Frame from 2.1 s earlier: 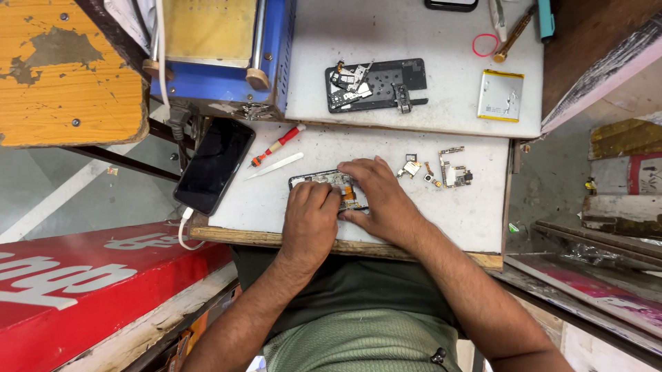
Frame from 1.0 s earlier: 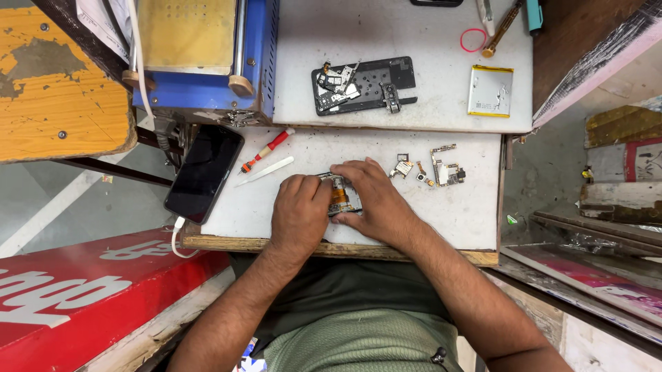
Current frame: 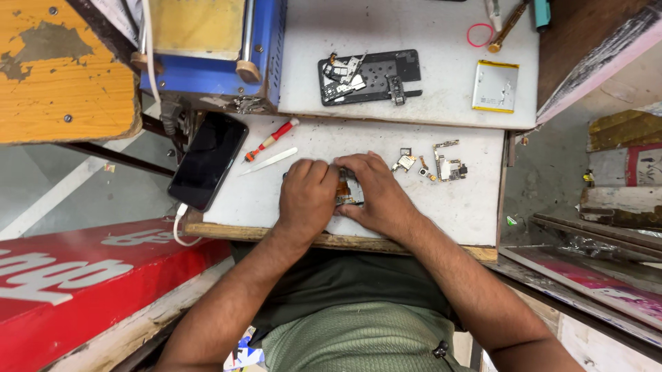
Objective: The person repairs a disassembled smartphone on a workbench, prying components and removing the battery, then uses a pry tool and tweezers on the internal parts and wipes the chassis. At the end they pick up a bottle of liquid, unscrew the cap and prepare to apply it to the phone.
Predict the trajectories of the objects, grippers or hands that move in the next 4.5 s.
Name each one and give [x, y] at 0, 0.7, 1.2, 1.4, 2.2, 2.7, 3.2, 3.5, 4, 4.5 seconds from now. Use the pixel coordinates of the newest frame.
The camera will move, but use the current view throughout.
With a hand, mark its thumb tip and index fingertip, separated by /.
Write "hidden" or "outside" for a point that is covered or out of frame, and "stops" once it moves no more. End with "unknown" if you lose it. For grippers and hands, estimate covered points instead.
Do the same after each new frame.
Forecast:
small flat metal pry blade: hidden hidden hidden hidden hidden hidden hidden [326, 174] [361, 185] [301, 200]
left hand: [334, 189]/[335, 173] [336, 190]/[337, 178] [333, 188]/[333, 178] [335, 189]/[334, 177] [335, 191]/[336, 183] [337, 190]/[335, 182] [333, 179]/[335, 169] [325, 179]/[329, 172] [354, 195]/[355, 184] [296, 205]/[296, 196]
right hand: [338, 214]/[339, 163] [341, 214]/[343, 161] [338, 214]/[340, 160] [339, 217]/[341, 163] [343, 213]/[342, 160] [343, 212]/[340, 161] [340, 211]/[344, 157] [352, 189]/[351, 172] [376, 174]/[377, 175] [391, 243]/[385, 234]

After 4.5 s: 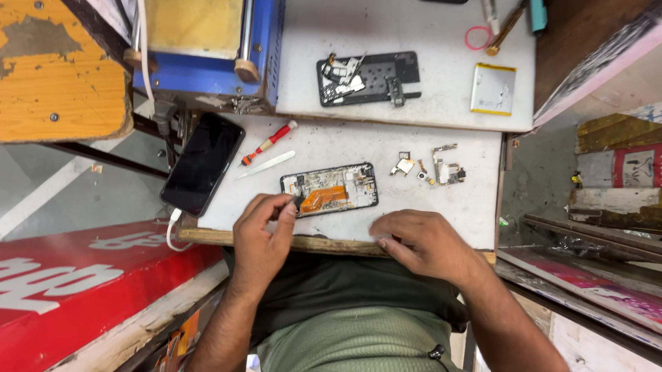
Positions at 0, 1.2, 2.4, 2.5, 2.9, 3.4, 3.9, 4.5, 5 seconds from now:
small flat metal pry blade: [297, 202] [324, 195] [327, 192] [327, 191] [330, 195] [332, 192] [332, 191] hidden hidden
left hand: [292, 207]/[292, 198] [316, 200]/[319, 191] [315, 200]/[322, 190] [314, 200]/[323, 190] [319, 201]/[326, 191] [320, 201]/[329, 191] [320, 199]/[328, 189] [318, 186]/[323, 172] [318, 186]/[320, 173]
right hand: [388, 244]/[382, 235] [332, 221]/[336, 173] [334, 200]/[346, 190] [335, 200]/[347, 191] [334, 201]/[347, 194] [338, 199]/[349, 191] [337, 197]/[346, 187] [350, 195]/[345, 172] [326, 214]/[336, 169]

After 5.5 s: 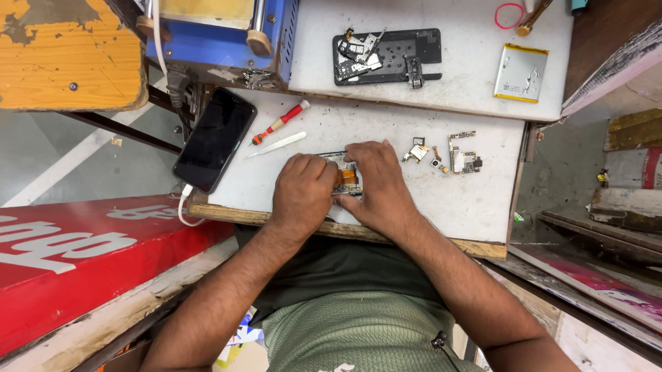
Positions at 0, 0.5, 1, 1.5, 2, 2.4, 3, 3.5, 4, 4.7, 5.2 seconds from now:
opened phone chassis with orange flex cable: [334, 174] [334, 170] [333, 170] [340, 169] [340, 171] [339, 167] [340, 167] [340, 167] [341, 168] [340, 146] [342, 146]
small flat metal pry blade: hidden hidden hidden hidden hidden hidden [354, 165] [299, 173] [325, 188] [320, 142] hidden
left hand: [334, 174]/[333, 166] [332, 173]/[330, 166] [334, 174]/[333, 166] [343, 168]/[343, 160] [347, 175]/[346, 168] [325, 161]/[330, 146] [351, 173]/[352, 165] [293, 178]/[293, 168] [321, 194]/[319, 189] [316, 152]/[312, 141] [340, 135]/[333, 123]
right hand: [339, 199]/[348, 153] [339, 196]/[350, 150] [341, 194]/[350, 149] [345, 190]/[352, 144] [348, 189]/[354, 138] [351, 182]/[366, 127] [359, 173]/[363, 169] [357, 218]/[352, 212] [355, 196]/[346, 145] [346, 151]/[346, 125] [349, 151]/[343, 131]

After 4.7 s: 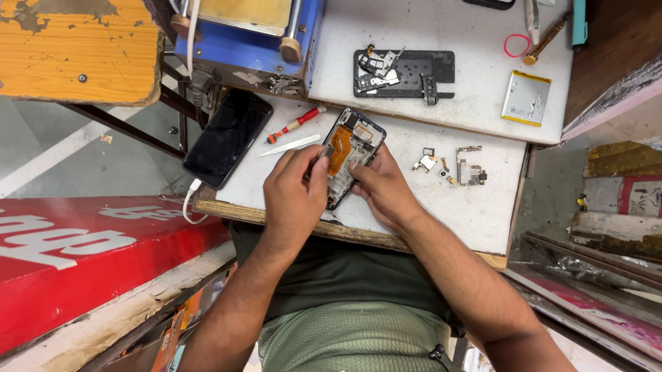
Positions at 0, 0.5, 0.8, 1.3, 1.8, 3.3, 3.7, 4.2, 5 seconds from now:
left hand: [323, 160]/[320, 150] [346, 146]/[341, 134] [349, 151]/[345, 138] [344, 144]/[342, 128] [346, 143]/[343, 132] [346, 146]/[344, 135] stops

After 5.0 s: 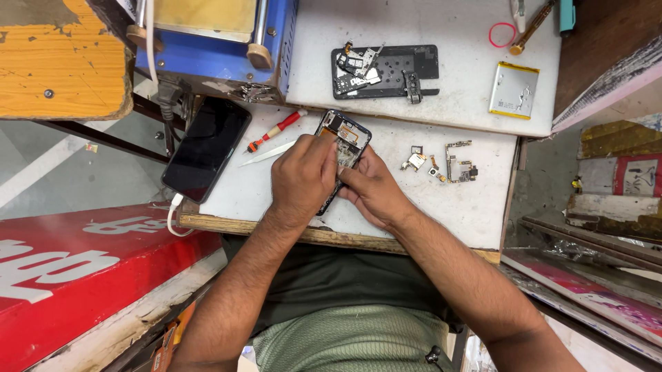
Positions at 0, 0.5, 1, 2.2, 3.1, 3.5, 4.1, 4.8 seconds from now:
left hand: [335, 148]/[333, 137] [338, 149]/[335, 137] [335, 146]/[332, 134] [334, 148]/[335, 138] [339, 154]/[342, 148] [336, 153]/[337, 149] [332, 153]/[332, 147] [330, 157]/[333, 154]

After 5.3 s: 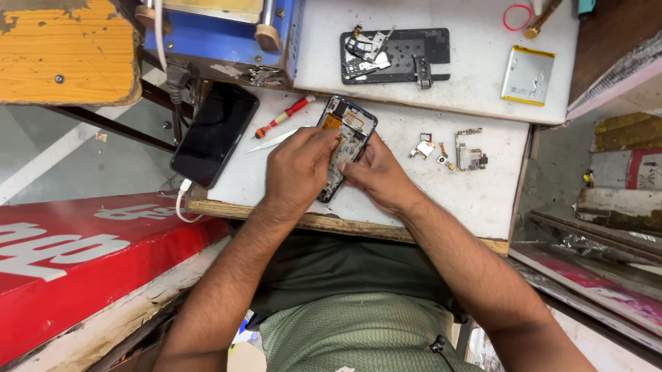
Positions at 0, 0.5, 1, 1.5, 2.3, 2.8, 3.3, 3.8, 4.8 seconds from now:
left hand: [331, 144]/[335, 129] [339, 154]/[342, 142] [344, 154]/[346, 142] [345, 155]/[348, 144] [348, 157]/[349, 154] [348, 157]/[347, 157] [343, 147]/[342, 138] [343, 158]/[345, 155] [321, 186]/[323, 164]
right hand: [340, 163]/[341, 132] [344, 169]/[343, 130] [343, 170]/[342, 125] [347, 170]/[344, 127] [345, 170]/[346, 124] [344, 170]/[343, 121] [341, 170]/[340, 123] [341, 177]/[342, 121] [358, 169]/[381, 121]

